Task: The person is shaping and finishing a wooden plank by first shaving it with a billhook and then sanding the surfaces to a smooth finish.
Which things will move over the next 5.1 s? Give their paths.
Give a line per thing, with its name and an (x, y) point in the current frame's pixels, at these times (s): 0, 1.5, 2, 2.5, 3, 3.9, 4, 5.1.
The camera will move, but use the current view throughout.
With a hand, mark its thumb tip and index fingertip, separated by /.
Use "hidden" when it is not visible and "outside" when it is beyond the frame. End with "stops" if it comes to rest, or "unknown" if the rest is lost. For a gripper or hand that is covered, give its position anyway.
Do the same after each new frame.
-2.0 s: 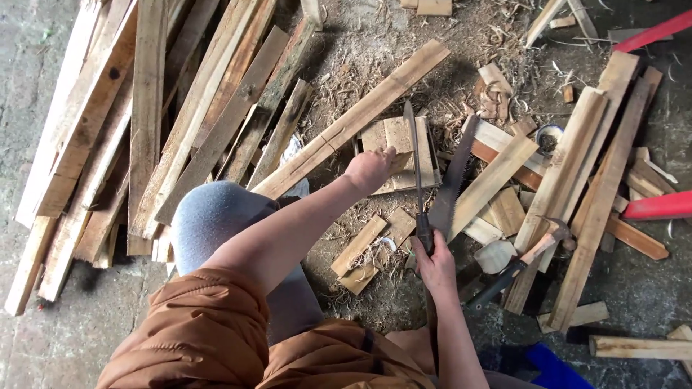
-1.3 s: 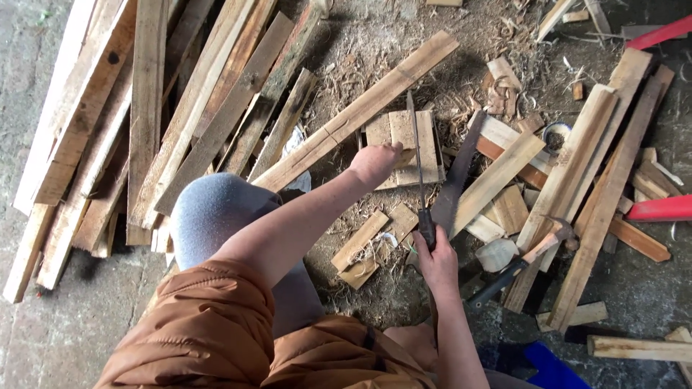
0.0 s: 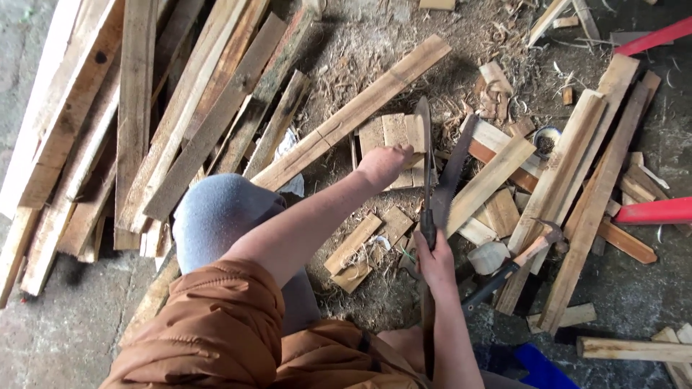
billhook with wooden handle: (428, 221) (429, 220) (425, 217) (452, 214) (455, 221) (474, 214) (480, 214) (484, 210)
short wooden slat: (411, 156) (410, 161) (413, 154) (427, 143) (433, 150) (465, 140) (453, 131) (84, 308)
left hand: (401, 160)/(406, 157) (391, 163)/(398, 159) (396, 160)/(409, 151) (405, 159)/(404, 146) (406, 157)/(409, 154) (432, 164)/(423, 159) (409, 131)/(408, 127) (120, 291)/(129, 296)
right hand: (417, 233)/(418, 242) (417, 231)/(437, 231) (408, 232)/(422, 233) (433, 238)/(433, 225) (431, 240)/(438, 229) (442, 240)/(449, 224) (446, 238)/(453, 221) (469, 232)/(466, 223)

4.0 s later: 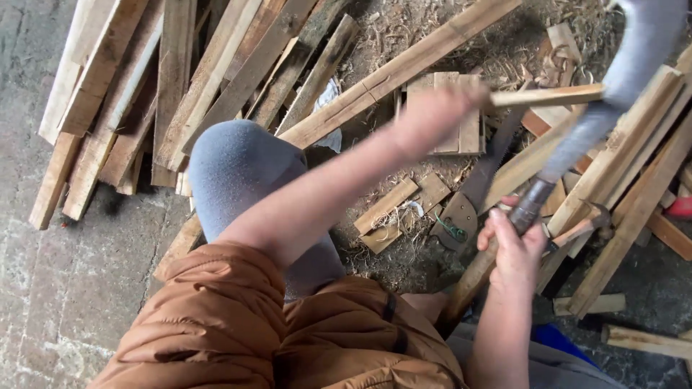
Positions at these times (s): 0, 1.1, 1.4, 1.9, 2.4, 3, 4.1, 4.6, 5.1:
billhook with wooden handle: (537, 194) (523, 196) (514, 208) (518, 216) (510, 214) (509, 212) (427, 92) (412, 130) (399, 117)
short wooden slat: (530, 97) (160, 229) (162, 223) stops
long gray-brown wooden plank: (251, 63) (251, 63) (251, 63) (251, 63) (258, 61) (271, 26) (258, 21) (258, 4) (275, 13)
left hand: (472, 97)/(471, 92) (155, 226)/(162, 233) (174, 200)/(151, 189) (202, 156)/(209, 166) (172, 135)/(188, 135) (220, 82)/(196, 71) (109, 38)/(85, 29) (105, 32)/(92, 27) (133, 36)/(117, 29)
right hand: (494, 215)/(505, 199) (510, 217)/(508, 208) (502, 227)/(501, 219) (503, 233)/(502, 226) (498, 230)/(497, 221) (495, 226)/(495, 219) (425, 119)/(443, 80) (404, 154)/(417, 135) (400, 137)/(400, 138)

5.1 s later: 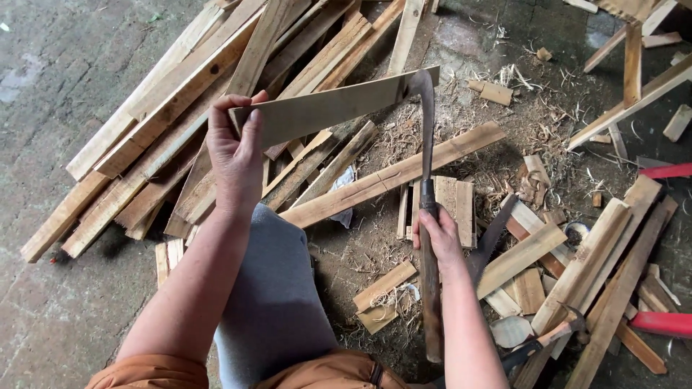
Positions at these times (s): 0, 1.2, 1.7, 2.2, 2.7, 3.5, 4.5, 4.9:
billhook with wooden handle: (427, 194) (556, 326) (553, 368) (548, 355) stops
long gray-brown wooden plank: (341, 104) (396, 110) (442, 148) (429, 142) (414, 152) (407, 116) (386, 100) (365, 103)
piece of sandpaper: (511, 332) (511, 332) (511, 332) (511, 332) (513, 308) (504, 227) (439, 203) (405, 197)
left hand: (259, 107)/(248, 101) (356, 117)/(359, 105) (443, 139)/(441, 125) (441, 136)/(452, 120) (431, 129)/(427, 101) (476, 93)/(482, 59) (469, 97)/(463, 88) (380, 70)/(340, 31)
right hand: (420, 210)/(418, 211) (531, 327)/(548, 328) (532, 367)/(554, 378) (521, 333)/(524, 333) (527, 314)/(528, 317) (515, 245)/(521, 242) (442, 199)/(479, 191) (440, 214)/(444, 209)

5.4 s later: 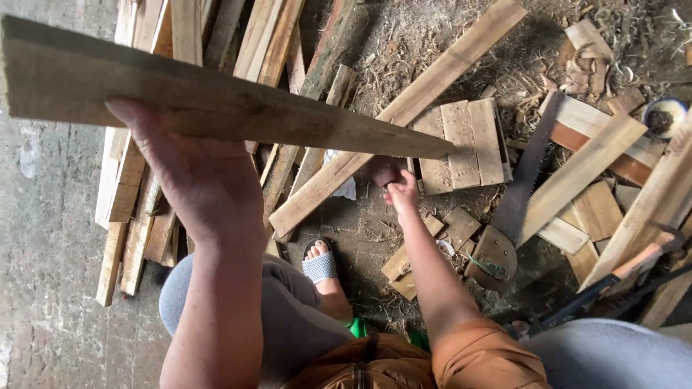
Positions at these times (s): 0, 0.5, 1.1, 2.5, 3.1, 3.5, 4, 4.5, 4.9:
long gray-brown wooden plank: (249, 111) (254, 117) (246, 126) (263, 120) (283, 137) (315, 157) (303, 144) (297, 138) (298, 137)
piece of sandpaper: (383, 173) (379, 175) (379, 188) (445, 145) (475, 164) (423, 160) (402, 170) (436, 166) (375, 180)
left hand: (132, 130)/(152, 76) (141, 140)/(151, 84) (147, 152)/(176, 97) (102, 137)/(78, 74) (211, 127)/(186, 46) (232, 132)/(209, 76) (209, 111)/(183, 63) (208, 100)/(180, 48) (215, 103)/(186, 50)
right hand: (389, 187)/(402, 170) (388, 185)/(393, 181) (395, 194)/(402, 189) (416, 156)/(415, 138) (472, 166)/(477, 145) (386, 168)/(384, 150) (372, 175)/(376, 160) (415, 174)/(417, 157) (358, 184)/(352, 171)

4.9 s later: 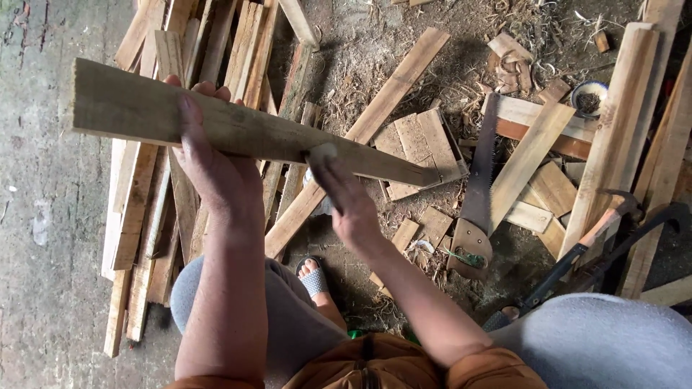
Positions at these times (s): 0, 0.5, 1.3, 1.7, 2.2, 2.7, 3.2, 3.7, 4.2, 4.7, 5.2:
long gray-brown wooden plank: (262, 135) (263, 136) (261, 139) (259, 140) (262, 144) (253, 141) (244, 145) (247, 146) (245, 144) (232, 139) (236, 131)
piece of sandpaper: (322, 157) (385, 148) (406, 164) (403, 160) (437, 177) (449, 177) (449, 165) (382, 151) (361, 149) (447, 171) (466, 179)
left hand: (190, 105)/(171, 78) (196, 108)/(176, 80) (187, 110)/(163, 88) (195, 114)/(177, 86) (208, 128)/(199, 95) (133, 140)/(189, 89) (123, 149)/(130, 80) (123, 164)/(195, 120) (125, 158)/(185, 114) (122, 137)/(170, 93) (150, 114)/(191, 79)
right hand: (327, 183)/(316, 167) (384, 162)/(389, 132) (409, 174)/(406, 160) (398, 167)/(402, 146) (443, 172)/(429, 186) (451, 195)/(451, 192) (455, 177)/(459, 179) (381, 178)/(372, 152) (363, 186)/(355, 156) (458, 183)/(459, 170) (475, 192)/(485, 191)

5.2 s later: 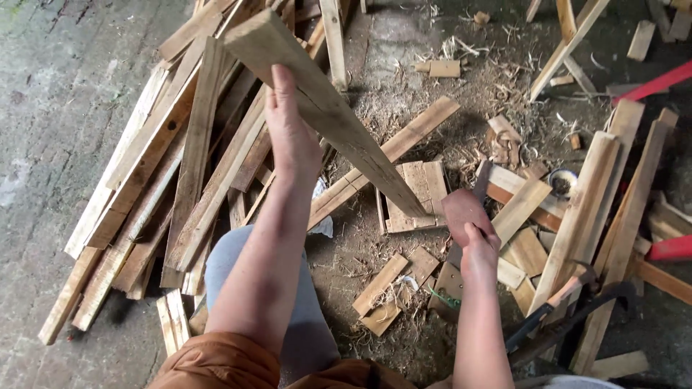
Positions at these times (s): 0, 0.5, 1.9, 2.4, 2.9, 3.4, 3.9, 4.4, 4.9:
long gray-brown wooden plank: (330, 113) (312, 126) (309, 131) (313, 138) (311, 137) (318, 136) stops
piece of sandpaper: (466, 215) (453, 226) (423, 230) (436, 227) (442, 228) (440, 227) (379, 182) (432, 208) (434, 221)
left hand: (284, 78)/(303, 66) (255, 91)/(282, 78) (271, 90)/(289, 95) (277, 120)/(291, 107) (217, 98)/(241, 69) (264, 89)/(260, 57) (255, 92)/(262, 62) (269, 90)/(280, 67) (263, 96)/(274, 76)
right hand: (474, 226)/(479, 229) (461, 238)/(462, 234) (424, 249)/(428, 238) (438, 243)/(442, 240) (444, 242)/(450, 244) (441, 236)/(441, 248) (373, 206)/(366, 188) (432, 222)/(442, 210) (436, 238)/(435, 224)

